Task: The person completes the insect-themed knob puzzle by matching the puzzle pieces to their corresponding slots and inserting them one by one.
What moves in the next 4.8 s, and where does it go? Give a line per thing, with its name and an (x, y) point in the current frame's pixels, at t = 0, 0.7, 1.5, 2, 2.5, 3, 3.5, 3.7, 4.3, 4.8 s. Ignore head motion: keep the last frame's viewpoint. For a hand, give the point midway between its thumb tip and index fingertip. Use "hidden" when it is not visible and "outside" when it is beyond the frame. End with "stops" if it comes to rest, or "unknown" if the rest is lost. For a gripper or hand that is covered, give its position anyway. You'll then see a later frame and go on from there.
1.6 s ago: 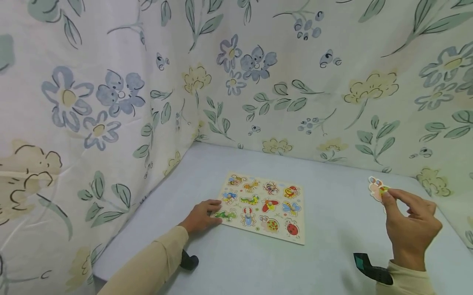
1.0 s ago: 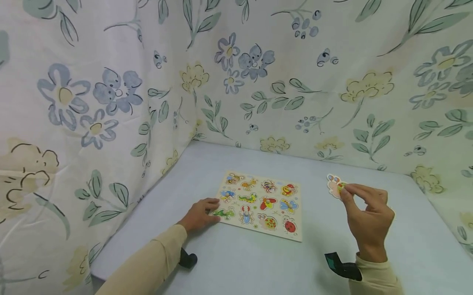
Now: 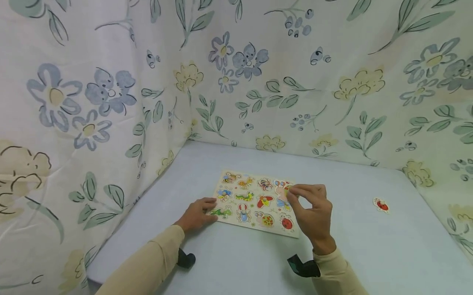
snail puzzle piece: (283, 190) (268, 200) (262, 217) (261, 219) (262, 218) (265, 220) stops
right hand: (290, 194) (273, 203) (264, 216) (263, 219) (264, 215) (276, 203) (302, 190) (311, 185) (338, 181) (351, 183)

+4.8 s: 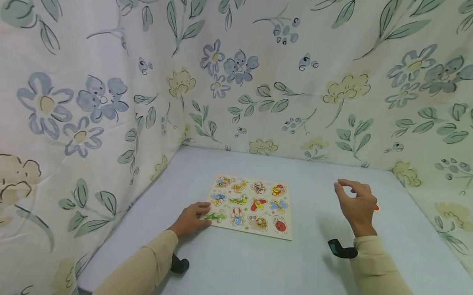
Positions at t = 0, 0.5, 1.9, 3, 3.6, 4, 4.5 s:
red ladybug puzzle piece: (376, 208) (376, 208) (376, 208) (371, 204) (368, 198) (368, 192) (366, 187)
right hand: (340, 183) (353, 186) (378, 203) (376, 204) (375, 197) (376, 192) (373, 186)

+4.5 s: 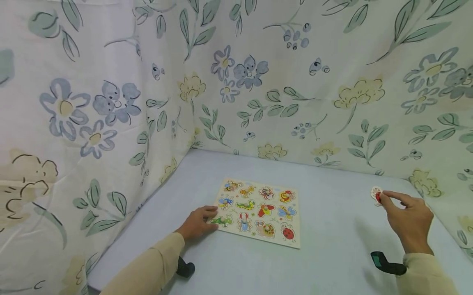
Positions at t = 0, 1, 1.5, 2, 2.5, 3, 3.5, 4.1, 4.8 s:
red ladybug puzzle piece: (378, 196) (337, 195) (311, 198) (296, 204) (289, 211) (287, 218) (286, 224) (287, 230) (287, 231)
right hand: (387, 195) (343, 195) (317, 199) (301, 205) (292, 210) (288, 216) (287, 222) (287, 230) (286, 232)

